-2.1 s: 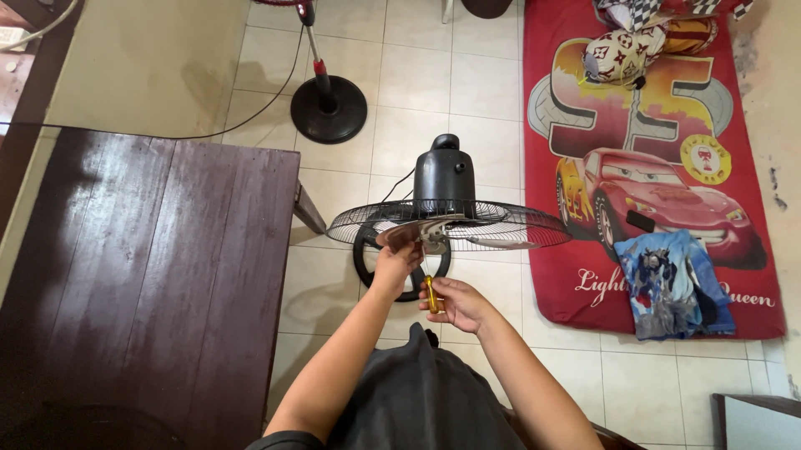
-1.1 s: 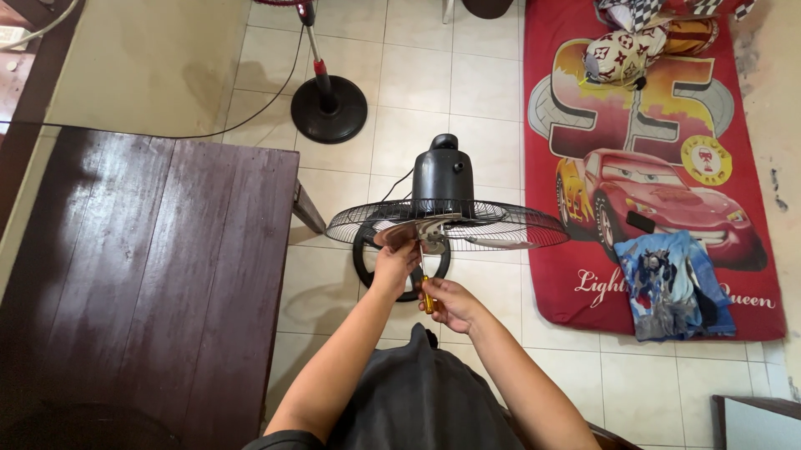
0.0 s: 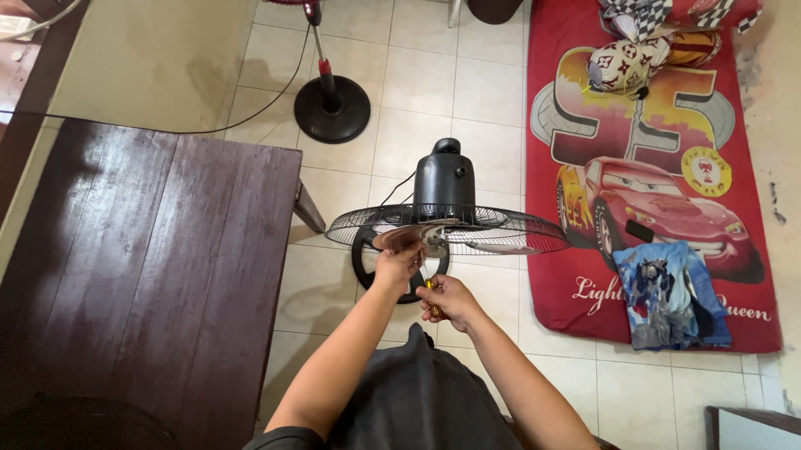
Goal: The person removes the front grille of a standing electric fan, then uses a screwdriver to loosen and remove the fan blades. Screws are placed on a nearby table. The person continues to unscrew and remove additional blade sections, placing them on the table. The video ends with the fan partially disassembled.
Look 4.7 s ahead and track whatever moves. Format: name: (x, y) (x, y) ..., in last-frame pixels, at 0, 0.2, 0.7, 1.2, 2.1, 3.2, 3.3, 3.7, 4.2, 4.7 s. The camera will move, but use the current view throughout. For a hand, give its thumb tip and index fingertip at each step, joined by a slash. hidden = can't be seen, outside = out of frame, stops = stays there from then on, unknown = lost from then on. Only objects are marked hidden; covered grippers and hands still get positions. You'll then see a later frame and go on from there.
yellow-handled screwdriver: (427, 283) (428, 286) (422, 296) (317, 342) outside (131, 405) (156, 394) (290, 356) (424, 347) (430, 332)
metal fan blades: (436, 235) (436, 236) (439, 241) (439, 241) (439, 241) (439, 241) (439, 241) (439, 241) (425, 259) (420, 257)
small silver screw: hidden hidden hidden (334, 332) (185, 402) (195, 411) stops
left hand: (418, 246)/(415, 240) (416, 245)/(412, 241) (381, 279)/(376, 270) (321, 350)/(312, 336) (162, 437)/(155, 425) (157, 431)/(153, 421) (173, 416)/(172, 405) (280, 371)/(285, 360) (393, 306)/(384, 285) (406, 287)/(401, 268)
right hand: (415, 286)/(422, 289) (415, 294)/(424, 296) (414, 302)/(415, 305) (314, 361)/(309, 354) outside/(102, 447) (126, 420)/(128, 409) (153, 408)/(157, 400) (288, 369)/(284, 358) (416, 353)/(418, 334) (423, 339)/(426, 311)

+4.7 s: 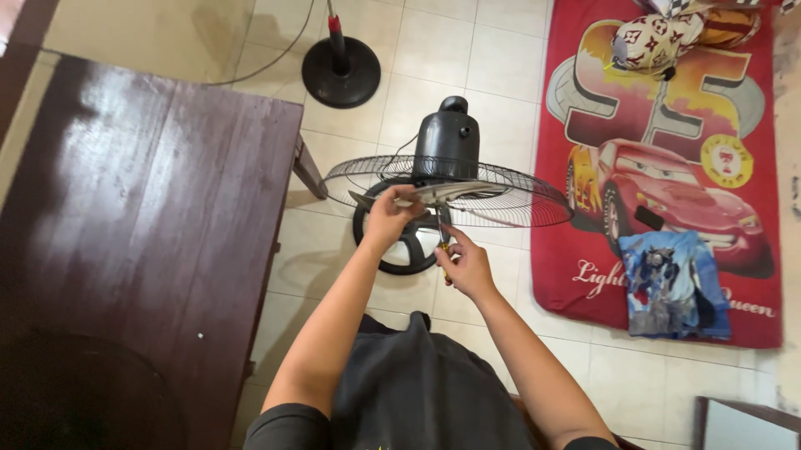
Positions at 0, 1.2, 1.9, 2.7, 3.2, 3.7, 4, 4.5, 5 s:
yellow-handled screwdriver: (443, 246) (441, 235) (440, 237) (441, 228) (445, 227) (433, 237) (426, 233) stops
left hand: (418, 208)/(415, 189) (414, 207)/(419, 205) (417, 205)/(419, 206) (425, 206)/(428, 205) (424, 204)/(427, 203) (418, 204)/(419, 192) (411, 201)/(411, 191) (412, 207)/(413, 198) (416, 203)/(418, 198)
right hand: (435, 251)/(440, 226) (435, 243)/(440, 219) (434, 242)/(439, 220) (440, 228)/(441, 244) (439, 227)/(445, 240) (435, 234)/(422, 243) (422, 233)/(412, 236) (424, 238)/(413, 240) (423, 240)/(415, 246)

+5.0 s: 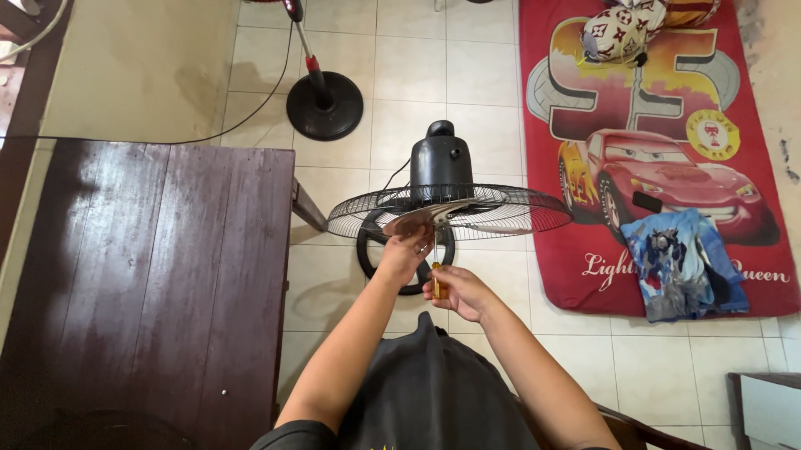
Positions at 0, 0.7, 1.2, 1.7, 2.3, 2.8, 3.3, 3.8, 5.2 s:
yellow-handled screwdriver: (436, 265) (438, 266) (439, 266) (436, 266) (436, 268) (435, 267) (437, 266) (442, 266) (341, 347)
metal fan blades: (441, 216) (439, 216) (438, 217) (439, 216) (440, 216) (437, 215) (439, 214) (439, 217) (443, 173)
left hand: (420, 230)/(421, 225) (421, 230)/(418, 224) (421, 231)/(419, 226) (423, 230)/(425, 226) (423, 230)/(427, 227) (422, 229)/(427, 226) (424, 229)/(428, 226) (430, 230)/(430, 225) (348, 348)/(339, 334)
right hand: (434, 268)/(426, 274) (432, 268)/(430, 272) (433, 268)/(431, 270) (432, 268)/(426, 271) (433, 269)/(428, 271) (436, 267)/(427, 271) (439, 265)/(424, 270) (432, 266)/(440, 271) (344, 356)/(338, 350)

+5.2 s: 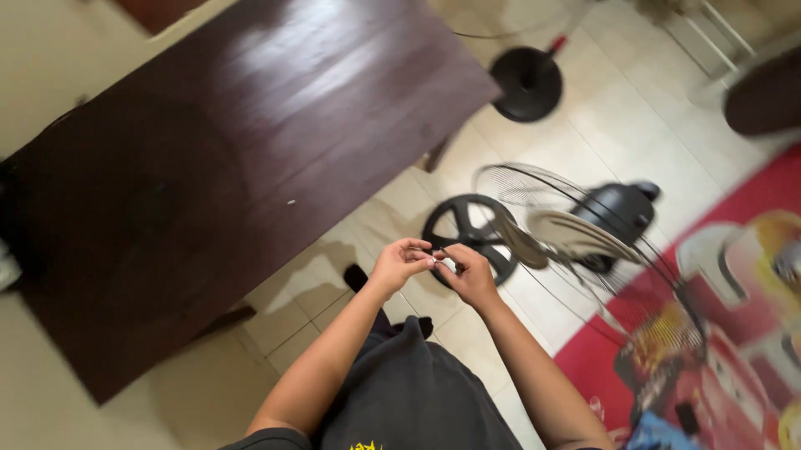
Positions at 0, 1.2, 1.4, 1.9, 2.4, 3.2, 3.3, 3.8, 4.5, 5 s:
yellow-handled screwdriver: (441, 255) (269, 164) (263, 159) (257, 162) (264, 156) (432, 221) (455, 239) (545, 281) (555, 277) (557, 273)
metal fan blades: (566, 246) (566, 246) (566, 246) (566, 246) (566, 246) (566, 246) (566, 246) (553, 235) (568, 241) (569, 241)
small silver screw: (433, 259) hidden hidden hidden (287, 189) stops
left hand: (429, 262)/(429, 247) (291, 202)/(285, 191) (289, 205)/(275, 189) (284, 207)/(272, 195) (283, 209)/(268, 194) (402, 225)/(400, 223) (431, 236)/(431, 233) (518, 237)/(519, 224) (537, 232)/(553, 226) (537, 229)/(541, 231)
right hand: (436, 263)/(436, 255) (267, 172)/(264, 166) (260, 164)/(262, 160) (251, 167)/(254, 161) (259, 165)/(257, 153) (417, 219)/(420, 218) (442, 236)/(445, 233) (534, 290)/(535, 271) (547, 278)/(566, 260) (550, 274)/(572, 259)

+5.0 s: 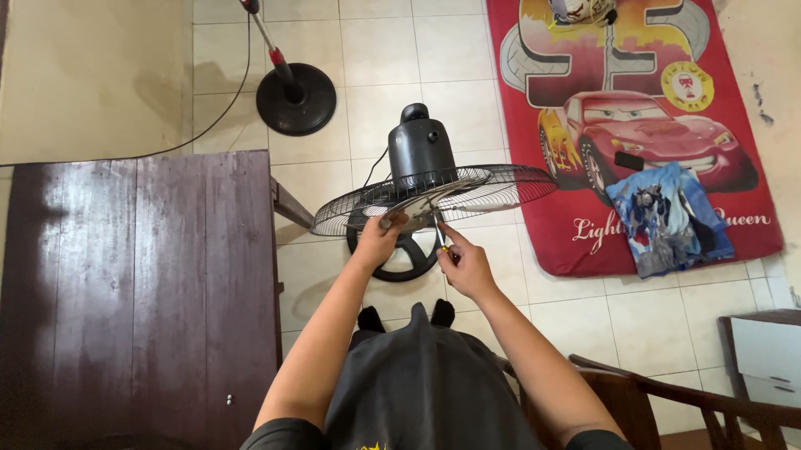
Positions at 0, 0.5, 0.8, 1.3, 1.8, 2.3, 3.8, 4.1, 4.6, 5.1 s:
right hand: (440, 252)/(440, 223) (438, 250)/(439, 221) (441, 245)/(437, 222) (441, 232)/(437, 247) (436, 230)/(439, 246) (447, 239)/(438, 250) (434, 255)/(429, 263) (440, 253)/(427, 265) (433, 258)/(430, 264) (442, 259)/(426, 269)

